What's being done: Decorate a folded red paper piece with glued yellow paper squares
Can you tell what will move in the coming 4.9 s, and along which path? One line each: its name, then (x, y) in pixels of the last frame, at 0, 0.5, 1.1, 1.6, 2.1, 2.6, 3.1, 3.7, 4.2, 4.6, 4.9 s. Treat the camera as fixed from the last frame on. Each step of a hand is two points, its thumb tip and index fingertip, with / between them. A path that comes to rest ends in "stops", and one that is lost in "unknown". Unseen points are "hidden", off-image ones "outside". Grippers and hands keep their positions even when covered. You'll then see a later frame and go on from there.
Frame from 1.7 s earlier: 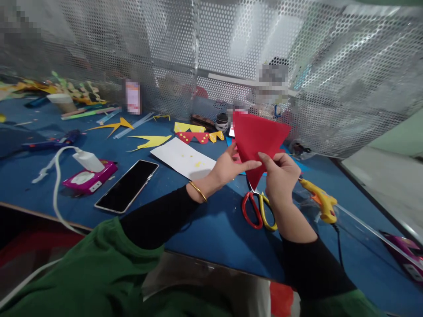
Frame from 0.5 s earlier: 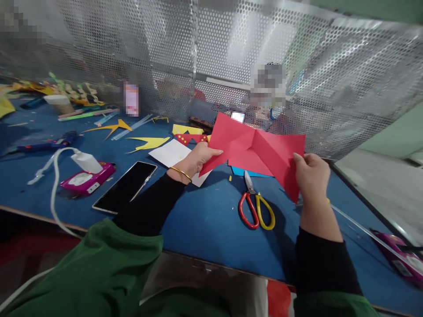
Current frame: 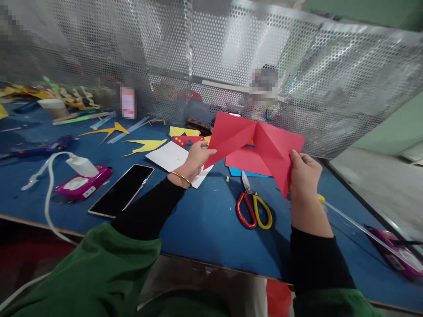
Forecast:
creased red paper piece: (254, 141) (252, 134) (227, 163) (218, 231) (239, 206) (287, 171) (193, 162) (191, 190) (182, 181) (188, 177) (187, 173)
red and yellow handled scissors: (251, 202) (251, 202) (251, 202) (251, 202) (251, 202) (251, 202) (251, 202) (256, 202) (254, 201) (262, 207) (285, 229)
left hand: (218, 151)/(214, 144) (243, 145)/(246, 157) (235, 166)/(231, 170) (228, 210)/(228, 205) (217, 230)/(216, 227) (234, 183)/(235, 175) (220, 192)/(223, 185) (199, 204)/(196, 200) (195, 199)/(189, 194) (203, 193)/(199, 190) (201, 190)/(198, 187)
right hand: (290, 149)/(290, 155) (291, 147)/(287, 158) (276, 213)/(259, 217) (243, 229)/(243, 213) (252, 203)/(249, 202) (292, 182)/(289, 181) (219, 218)/(218, 205) (261, 213)/(262, 205) (256, 217)/(260, 211) (255, 212)/(260, 200) (277, 234)/(276, 222)

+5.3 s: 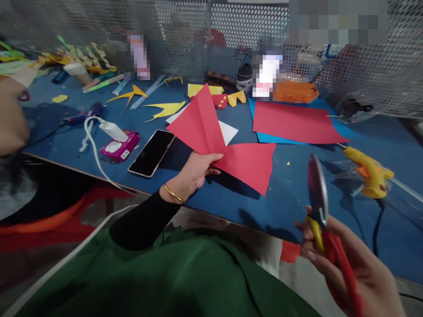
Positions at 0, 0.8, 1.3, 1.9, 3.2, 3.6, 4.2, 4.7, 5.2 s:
red and yellow handled scissors: (327, 236) (275, 234) (274, 221) (272, 218) (270, 220) (269, 220) (266, 222) stops
left hand: (223, 155)/(220, 150) (224, 157)/(219, 152) (225, 158)/(221, 154) (232, 164)/(225, 157) (232, 165)/(226, 158) (232, 164)/(225, 155) (232, 165)/(227, 160) stops
right hand: (304, 249)/(310, 216) (282, 248)/(257, 222) (274, 232)/(256, 212) (260, 225)/(250, 208) (258, 226)/(248, 209) (257, 230)/(248, 212) (259, 238)/(249, 215) (260, 235)/(258, 235) (259, 236)/(259, 237)

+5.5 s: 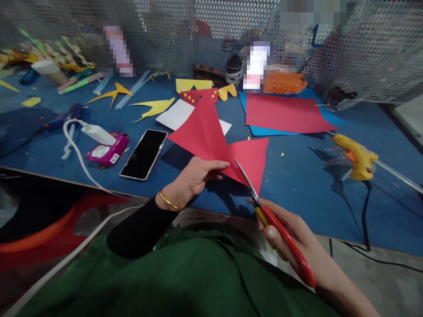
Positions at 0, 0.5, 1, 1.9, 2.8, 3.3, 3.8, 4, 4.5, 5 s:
creased red paper piece: (204, 135) (203, 135) (203, 132) (207, 136) (206, 129) (206, 131) (201, 133) (199, 129) (188, 85) (197, 96)
red and yellow handled scissors: (265, 214) (262, 213) (263, 212) (258, 210) (257, 210) (255, 210) (268, 208) (288, 199) (320, 189) (302, 175)
left hand: (229, 164)/(226, 158) (228, 162)/(225, 156) (227, 157)/(225, 155) (231, 163)/(228, 159) (231, 160)/(229, 159) (233, 162)/(231, 162) (227, 157)/(225, 156) (224, 149)/(226, 148) (220, 103)/(221, 104) (226, 116)/(225, 115)
right hand: (257, 226)/(259, 228) (251, 215)/(240, 204) (251, 226)/(245, 215) (244, 220)/(246, 220) (243, 221)/(242, 212) (242, 210)/(241, 214) (258, 213)/(256, 216) (288, 203)/(273, 212) (319, 186)/(271, 170) (293, 177)/(305, 179)

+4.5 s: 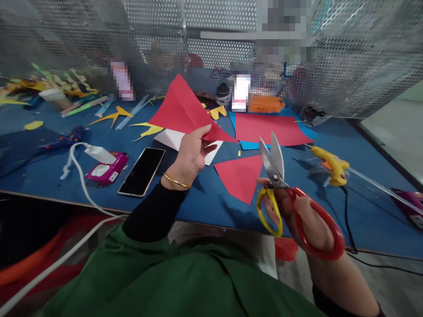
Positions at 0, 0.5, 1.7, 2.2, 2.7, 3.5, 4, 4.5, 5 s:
creased red paper piece: (184, 113) (192, 120) (201, 122) (211, 123) (235, 128) (241, 132) (257, 177) (238, 207) (242, 189)
red and yellow handled scissors: (286, 195) (286, 184) (281, 189) stops
red paper offcut: (239, 176) (239, 176) (257, 126) (272, 126) stops
left hand: (212, 126)/(212, 126) (218, 135)/(217, 134) (223, 137)/(224, 136) (231, 143)/(232, 143) (239, 149)/(240, 151) (222, 131)/(220, 132) (208, 167)/(214, 169) (205, 200)/(210, 201) (203, 203)/(203, 199)
right hand: (295, 193)/(258, 182) (282, 187)/(293, 188) (266, 123)/(270, 124) (250, 118)/(247, 125) (248, 138)/(247, 143) (252, 140)/(253, 141) (260, 168)/(253, 169) (244, 212)/(230, 202) (241, 199)/(243, 195)

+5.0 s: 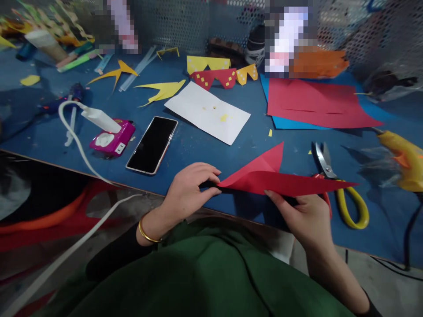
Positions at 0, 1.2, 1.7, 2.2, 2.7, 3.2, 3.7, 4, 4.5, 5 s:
creased red paper piece: (272, 179) (272, 164) (271, 162) (273, 163) (269, 168) (269, 175) (276, 175) (273, 178) (270, 176) (272, 181)
left hand: (221, 188)/(221, 185) (221, 189)/(219, 187) (222, 183)/(219, 188) (220, 182)/(218, 188) (219, 182)/(218, 189) (219, 182)/(218, 188) (219, 182)/(218, 188) (221, 181)/(219, 187) (219, 180)/(218, 186) (211, 177)/(224, 173)
right hand: (269, 190)/(269, 184) (266, 186)/(276, 193) (265, 187)/(277, 194) (272, 187)/(278, 193) (274, 189)/(284, 196) (275, 191)/(284, 200) (276, 199)/(287, 204) (277, 202)/(280, 205) stops

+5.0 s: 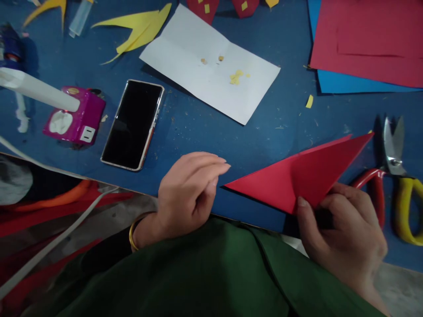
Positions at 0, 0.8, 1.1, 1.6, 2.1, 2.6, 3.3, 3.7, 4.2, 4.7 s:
creased red paper piece: (299, 176) (299, 176) (300, 176) (301, 175) (303, 179) (296, 179) (300, 179) (298, 183) (296, 188) (298, 185)
left hand: (215, 178)/(234, 172) (240, 215)/(245, 190) (242, 216)/(246, 188) (260, 226)/(272, 193) (261, 239)/(278, 201) (258, 238)/(279, 203) (255, 234)/(276, 202) (239, 223)/(250, 191) (238, 221)/(242, 196) (235, 179)/(240, 170)
right hand: (298, 202)/(310, 212) (299, 200)/(309, 211) (299, 199)/(309, 211) (298, 196)/(305, 206) (310, 207)/(312, 214) (309, 206)/(314, 218) (286, 232)/(302, 217) (286, 233)/(295, 215) (299, 233)/(293, 218) (303, 228)/(288, 207)

